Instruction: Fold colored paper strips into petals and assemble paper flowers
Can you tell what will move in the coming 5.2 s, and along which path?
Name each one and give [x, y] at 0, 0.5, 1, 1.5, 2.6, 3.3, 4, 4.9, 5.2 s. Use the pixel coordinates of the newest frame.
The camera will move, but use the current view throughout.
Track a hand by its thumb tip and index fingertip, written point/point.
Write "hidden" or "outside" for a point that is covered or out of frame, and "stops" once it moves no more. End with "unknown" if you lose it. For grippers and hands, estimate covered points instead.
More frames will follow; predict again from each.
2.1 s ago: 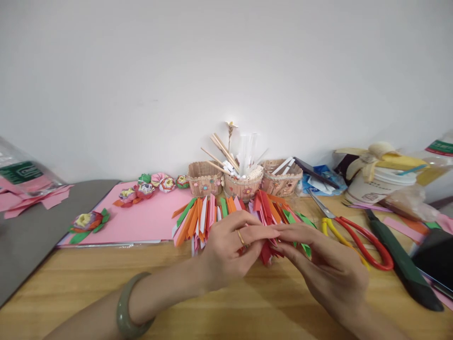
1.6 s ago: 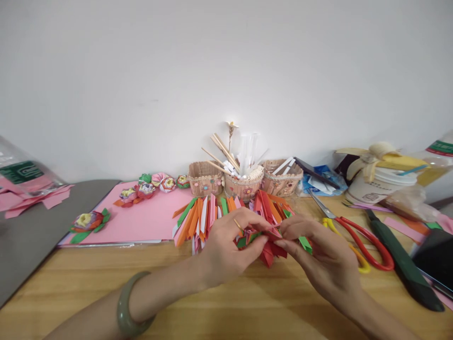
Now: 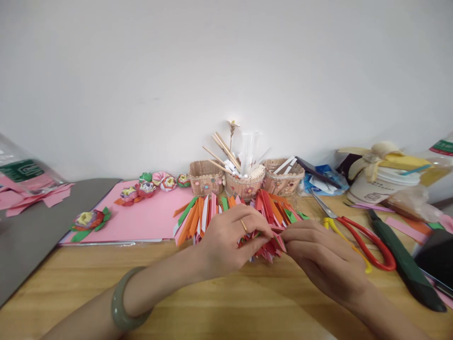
red paper flower with green leaves: [270, 244] [268, 245] [264, 261] [264, 257] [260, 249] [262, 251] [261, 243] [264, 246] [266, 245]
left hand: [269, 237]/[273, 239] [267, 235]/[275, 238] [272, 249]/[267, 246] [268, 240]/[263, 231] [257, 229]/[267, 233] [264, 228]/[268, 229] [260, 211]/[257, 215] [267, 231]/[269, 226] [263, 232]/[271, 226]
right hand: [290, 248]/[283, 258] [291, 246]/[282, 257] [278, 247]/[280, 251] [270, 238]/[278, 240] [275, 239]/[274, 246] [278, 244]/[269, 242] [287, 255]/[274, 256] [269, 235]/[269, 226] [271, 232]/[270, 226]

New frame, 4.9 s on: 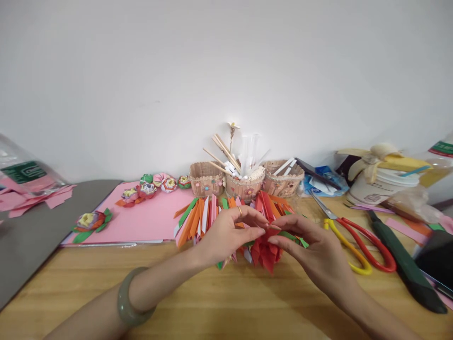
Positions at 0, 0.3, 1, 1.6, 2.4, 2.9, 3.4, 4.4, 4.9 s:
red paper flower with green leaves: [263, 247] [265, 246] [267, 247] [269, 249] [273, 278] [274, 282] [267, 276] [259, 264] [261, 255]
left hand: [267, 232]/[268, 227] [262, 233]/[271, 227] [266, 233]/[268, 234] [271, 237]/[279, 239] [277, 247]/[273, 244] [277, 247]/[273, 245] [275, 238]/[268, 239] [268, 244]/[260, 240] [262, 237]/[261, 236]
right hand: [268, 236]/[269, 227] [270, 233]/[270, 227] [273, 237]/[273, 230] [274, 243]/[276, 239] [277, 253]/[280, 251] [280, 258]/[281, 254] [277, 250]/[278, 252] [264, 246]/[268, 248] [272, 241]/[268, 242]

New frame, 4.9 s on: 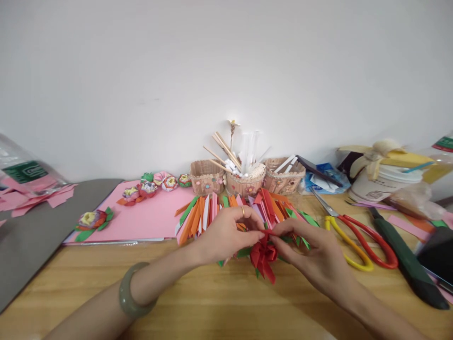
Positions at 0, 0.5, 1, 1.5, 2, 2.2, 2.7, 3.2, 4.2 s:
red paper flower with green leaves: [263, 252] [264, 248] [265, 226] [265, 224] [262, 223] [262, 222] [266, 229] [274, 243] [270, 246]
left hand: [263, 235]/[262, 234] [261, 214]/[270, 214] [259, 228]/[267, 229] [256, 234]/[266, 233] [252, 222]/[254, 220] [253, 218]/[252, 216] [259, 212]/[253, 212] [262, 217]/[265, 217] [260, 219]/[258, 227]
right hand: [273, 238]/[270, 239] [281, 235]/[279, 240] [282, 230]/[279, 237] [275, 228]/[283, 242] [276, 224]/[282, 237] [276, 225]/[284, 239] [263, 255]/[273, 202] [273, 242]/[272, 239] [264, 252]/[264, 247]

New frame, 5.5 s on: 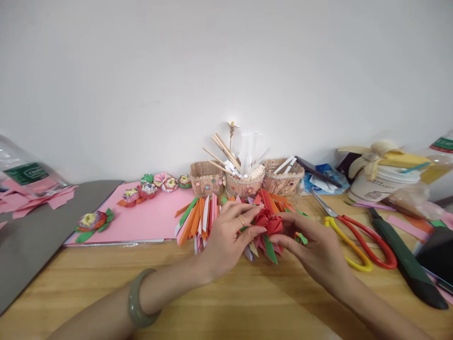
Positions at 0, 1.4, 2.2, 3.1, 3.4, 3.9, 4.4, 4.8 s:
red paper flower with green leaves: [268, 227] [267, 225] [269, 238] [269, 238] [269, 239] [269, 257] [268, 254] [272, 254]
left hand: [263, 229]/[267, 207] [252, 210]/[246, 194] [262, 230]/[268, 219] [263, 231]/[270, 228] [261, 230]/[268, 231] [274, 244]/[269, 239] [263, 233]/[265, 237] [265, 234]/[274, 238]
right hand: [269, 235]/[271, 222] [274, 232]/[274, 225] [277, 232]/[272, 225] [278, 232]/[276, 228] [279, 231]/[277, 228] [275, 240]/[283, 248] [275, 237]/[273, 236] [285, 238]/[280, 243]

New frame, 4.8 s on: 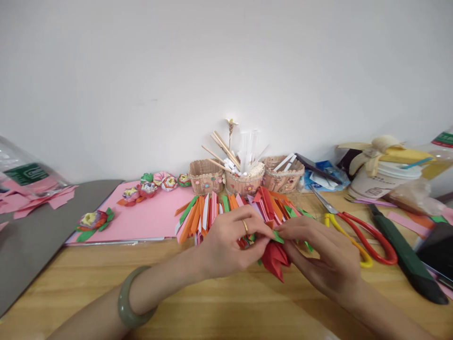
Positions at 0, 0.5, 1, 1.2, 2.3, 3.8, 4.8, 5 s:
red paper flower with green leaves: [272, 251] [264, 227] [263, 230] [262, 231] [263, 242] [269, 245] [270, 247] [272, 255]
left hand: [265, 231]/[274, 235] [258, 215]/[264, 219] [248, 213]/[254, 217] [245, 212]/[252, 216] [265, 227]/[259, 226] [272, 237]/[270, 232] [272, 238]/[272, 234] [278, 241]/[269, 230]
right hand: [285, 235]/[280, 240] [287, 221]/[285, 231] [274, 224]/[281, 243] [275, 225]/[282, 244] [273, 230]/[267, 224] [275, 234]/[275, 232] [273, 236]/[278, 239] [272, 237]/[277, 240]

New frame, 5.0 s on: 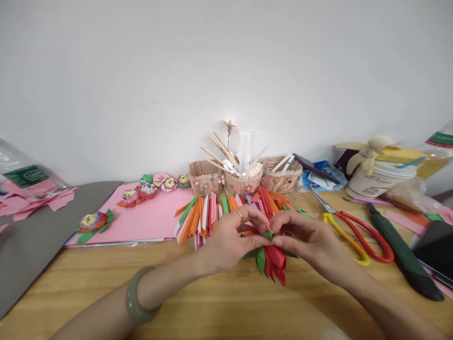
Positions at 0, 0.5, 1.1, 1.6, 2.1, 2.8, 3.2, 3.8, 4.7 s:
red paper flower with green leaves: [270, 254] [263, 242] [262, 244] [261, 241] [260, 228] [260, 229] [256, 228] [261, 222] [268, 236]
left hand: [276, 240]/[266, 230] [266, 231]/[260, 226] [259, 228]/[263, 229] [261, 214]/[261, 221] [254, 211]/[258, 214] [255, 214]/[262, 218] [251, 211]/[254, 218] [250, 205]/[253, 206] [264, 228]/[275, 223]
right hand: [270, 236]/[275, 238] [269, 230]/[271, 237] [273, 232]/[272, 234] [275, 234]/[274, 238] [282, 219]/[285, 237] [260, 230]/[270, 250] [256, 235]/[266, 254] [282, 223]/[283, 237] [277, 231]/[269, 223]

